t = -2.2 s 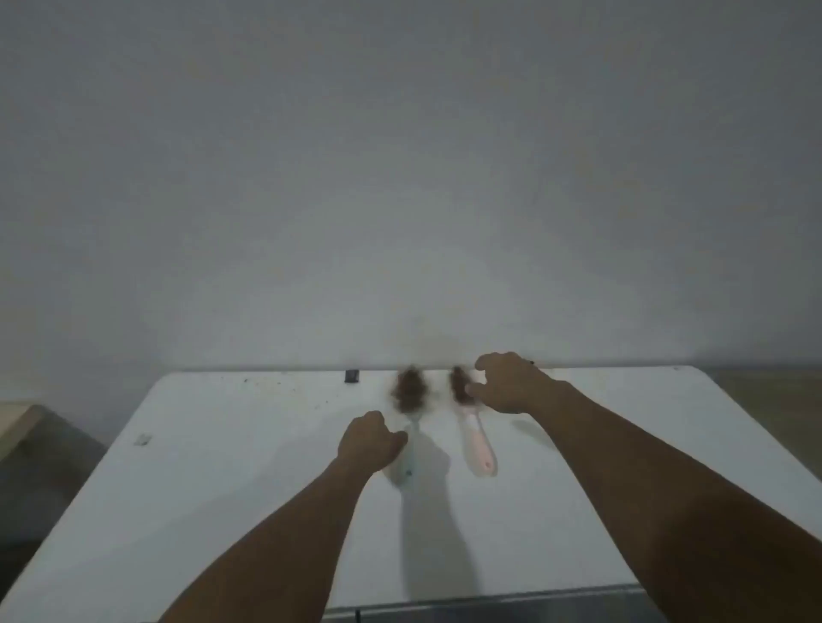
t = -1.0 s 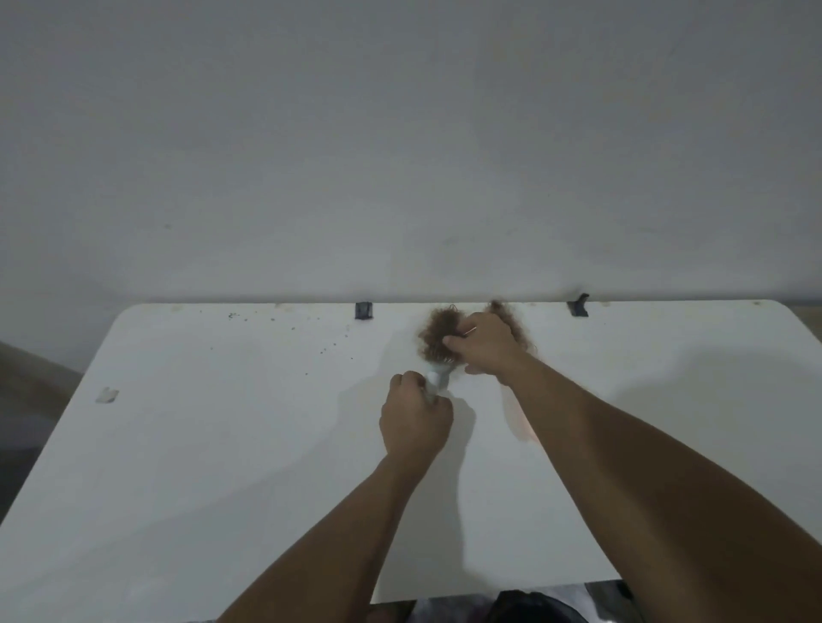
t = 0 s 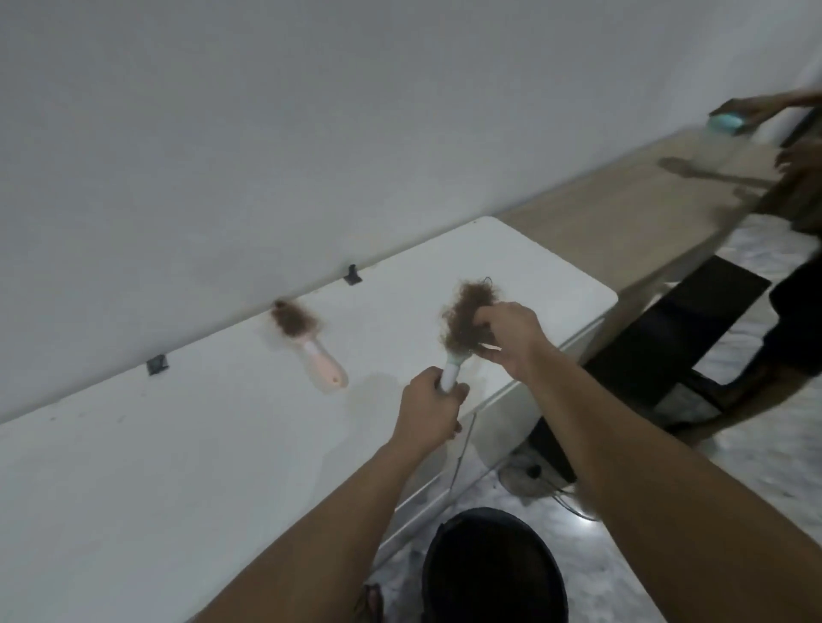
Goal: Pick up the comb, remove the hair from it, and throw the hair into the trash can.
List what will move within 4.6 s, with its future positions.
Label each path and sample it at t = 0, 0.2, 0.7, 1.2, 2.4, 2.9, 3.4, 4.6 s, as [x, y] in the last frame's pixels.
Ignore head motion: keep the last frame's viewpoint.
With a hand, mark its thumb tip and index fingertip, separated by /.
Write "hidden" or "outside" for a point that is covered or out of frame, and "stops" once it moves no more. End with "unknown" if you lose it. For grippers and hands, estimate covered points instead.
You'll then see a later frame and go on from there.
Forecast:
pale mint-green hairbrush: [453, 364] [506, 384] [569, 448] [524, 509] [477, 571] [488, 562] [498, 553] [491, 531]
large brown hair clump: [467, 315] [527, 339] [598, 411] [551, 487] [507, 561] [517, 554] [527, 548] [515, 539]
left hand: [461, 385]/[452, 395] [515, 402]/[502, 412] [572, 448]/[568, 459] [526, 508]/[521, 518] [484, 567]/[485, 574] [507, 556]/[499, 570] [515, 549]/[511, 559] [510, 522]/[490, 539]
right hand: [475, 324]/[475, 317] [533, 346]/[531, 339] [600, 424]/[603, 416] [560, 500]/[559, 495] [507, 568]/[529, 558] [512, 562]/[517, 547] [528, 553]/[537, 546] [522, 566]/[533, 560]

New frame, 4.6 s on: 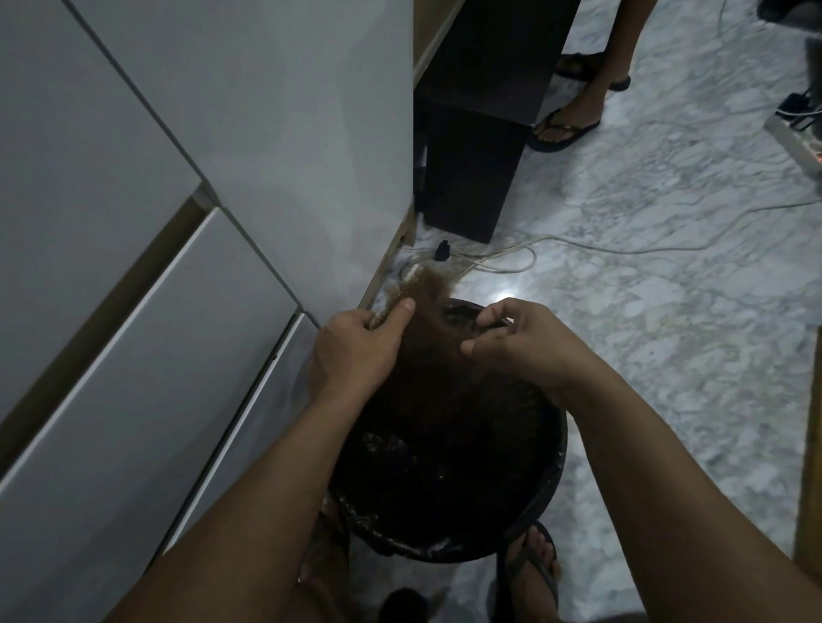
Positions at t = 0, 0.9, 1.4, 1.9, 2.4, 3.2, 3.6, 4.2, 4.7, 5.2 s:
pale mint-green hairbrush: [380, 328] [394, 324] [380, 312] [409, 329] [390, 318] [400, 320] [401, 319] [404, 318] [415, 324] [402, 315]
large brown hair clump: [430, 315] [438, 308] [426, 302] [456, 309] [437, 317] [445, 309] [450, 312] [454, 310] [462, 325] [453, 327]
left hand: [409, 292]/[391, 344] [415, 309]/[411, 338] [396, 289]/[395, 328] [428, 319]/[422, 346] [401, 308]/[397, 326] [415, 313]/[414, 331] [422, 308]/[423, 326] [424, 308]/[424, 329] [434, 322]/[427, 342] [425, 307]/[413, 335]
right hand: [462, 352]/[476, 331] [460, 341]/[464, 342] [457, 351]/[470, 342] [457, 308]/[488, 304] [459, 353]/[463, 344] [460, 338]/[491, 320] [478, 329]/[465, 318] [466, 343]/[451, 329] [461, 300]/[508, 248] [467, 318]/[459, 309]

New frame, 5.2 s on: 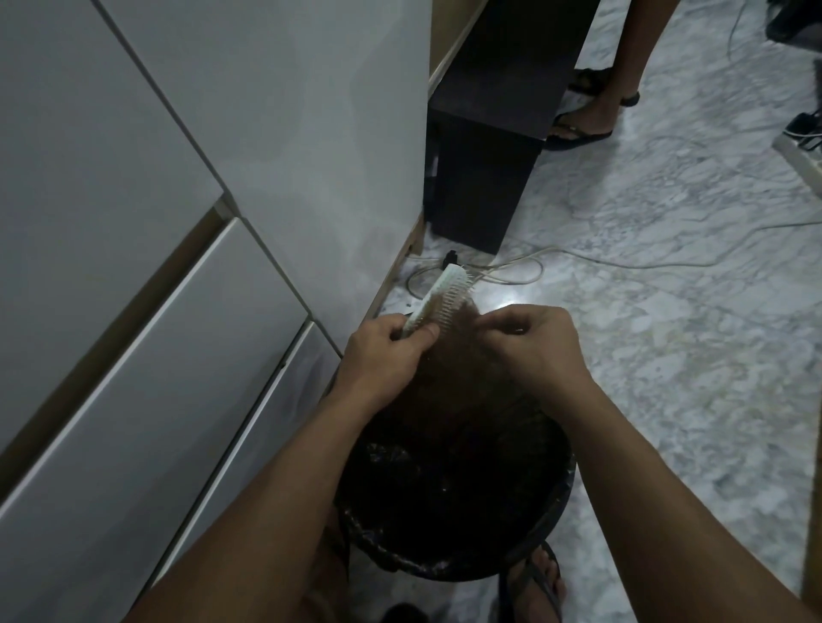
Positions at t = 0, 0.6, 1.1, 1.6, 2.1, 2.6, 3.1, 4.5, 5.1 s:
pale mint-green hairbrush: [415, 328] [398, 318] [417, 326] [400, 311] [422, 318] [408, 313] [396, 310] [418, 333] [416, 334]
large brown hair clump: [465, 340] [446, 346] [446, 346] [443, 352] [444, 347] [449, 396] [473, 401] hidden hidden
left hand: [438, 320]/[425, 348] [417, 310]/[406, 341] [440, 320]/[430, 346] [409, 310]/[406, 340] [425, 296]/[432, 339] [416, 299]/[427, 324] [409, 299]/[413, 326] [422, 335]/[428, 347] [413, 334]/[425, 328]
right hand: [479, 332]/[472, 323] [468, 368]/[472, 363] [448, 360]/[461, 343] [462, 384]/[464, 363] [449, 362]/[455, 337] [461, 396]/[440, 390] [457, 341]/[463, 372] [496, 318]/[497, 317] [459, 349]/[457, 350]

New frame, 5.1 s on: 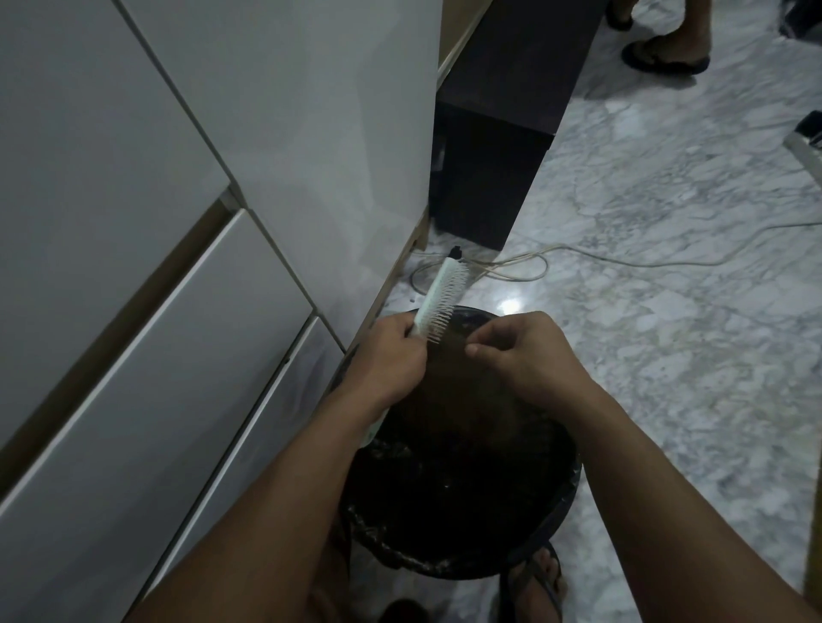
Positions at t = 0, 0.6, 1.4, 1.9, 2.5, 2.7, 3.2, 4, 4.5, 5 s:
pale mint-green hairbrush: [423, 330] [430, 336] [420, 328] [430, 335] [438, 348] [438, 352] [441, 357] [435, 353] [434, 344] [439, 361]
left hand: [419, 330]/[431, 324] [433, 344]/[450, 327] [422, 332]/[427, 315] [429, 336]/[434, 315] [435, 352]/[449, 334] [442, 356]/[454, 344] [441, 362]/[456, 346] [438, 377]/[449, 351] [441, 355]/[437, 340] [441, 388]/[450, 357]
right hand: [466, 346]/[464, 347] [444, 346]/[478, 325] [474, 375]/[455, 358] [456, 337]/[473, 343] [484, 311]/[487, 342] [461, 319]/[483, 358] [517, 302]/[514, 344] [466, 327]/[454, 291] [462, 327]/[454, 304] [469, 307]/[464, 304]

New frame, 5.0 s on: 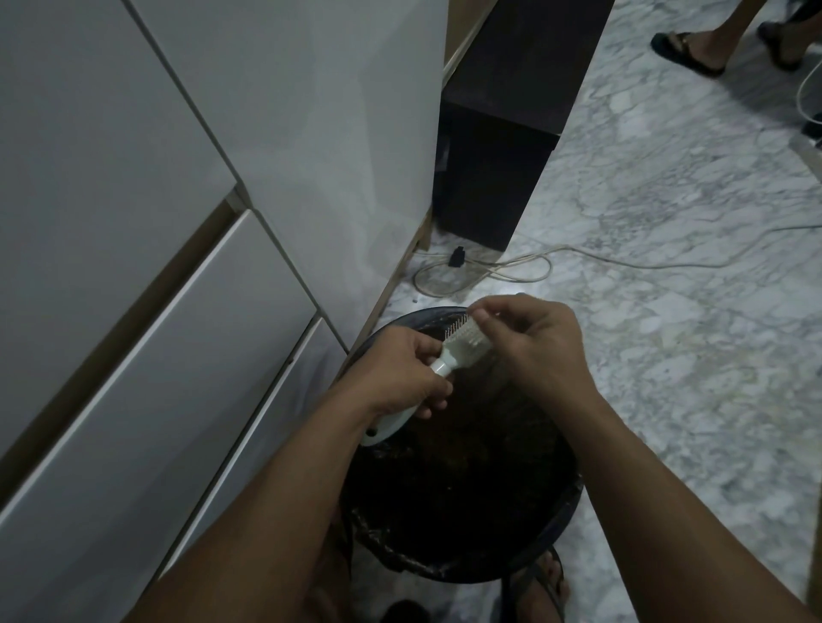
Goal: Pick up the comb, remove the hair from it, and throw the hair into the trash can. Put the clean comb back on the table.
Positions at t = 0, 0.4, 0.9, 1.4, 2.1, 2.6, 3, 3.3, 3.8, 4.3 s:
pale mint-green hairbrush: [444, 364] [444, 366] [443, 356] [443, 362] [437, 357] [444, 360] [444, 307] [386, 63] hidden hidden
left hand: [446, 391]/[455, 359] [448, 392]/[459, 355] [447, 368]/[454, 350] [444, 365]/[450, 346] [437, 383]/[444, 335] [444, 407]/[459, 380] [476, 396]/[426, 334] unknown
right hand: [475, 310]/[470, 306] [453, 336]/[455, 320] [483, 309]/[512, 276] [505, 303]/[501, 298] [510, 296]/[501, 306] [531, 292]/[518, 297] [464, 214]/[538, 197] unknown

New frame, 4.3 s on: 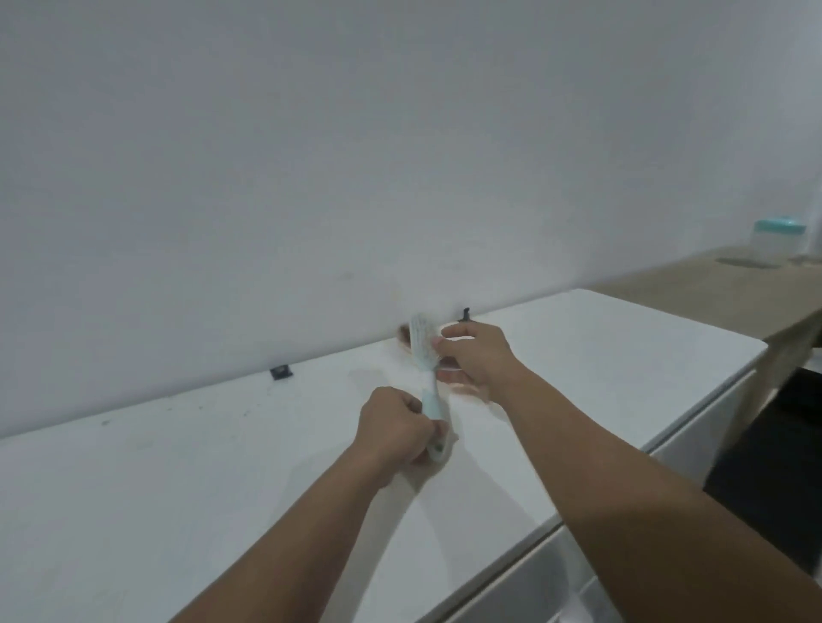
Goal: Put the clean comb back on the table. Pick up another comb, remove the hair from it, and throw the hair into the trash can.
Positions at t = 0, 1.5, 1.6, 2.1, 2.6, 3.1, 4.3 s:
pale mint-green hairbrush: [430, 383] [351, 371] [346, 381] [346, 381] [346, 381] [346, 381] hidden
pink hairbrush: [452, 375] [443, 362] [446, 363] [562, 399] [758, 505] outside outside
small brown hair clump: [406, 335] [424, 337] [427, 339] [521, 347] [680, 416] [711, 531] outside
left hand: [448, 431]/[433, 430] [387, 385]/[368, 373] [399, 383]/[384, 371] [523, 405]/[521, 403] [741, 496]/[747, 496] [759, 609]/[758, 597] outside
right hand: [431, 345]/[439, 339] [458, 373]/[458, 362] [461, 376]/[459, 365] [577, 415]/[591, 407] [789, 551]/outside outside outside

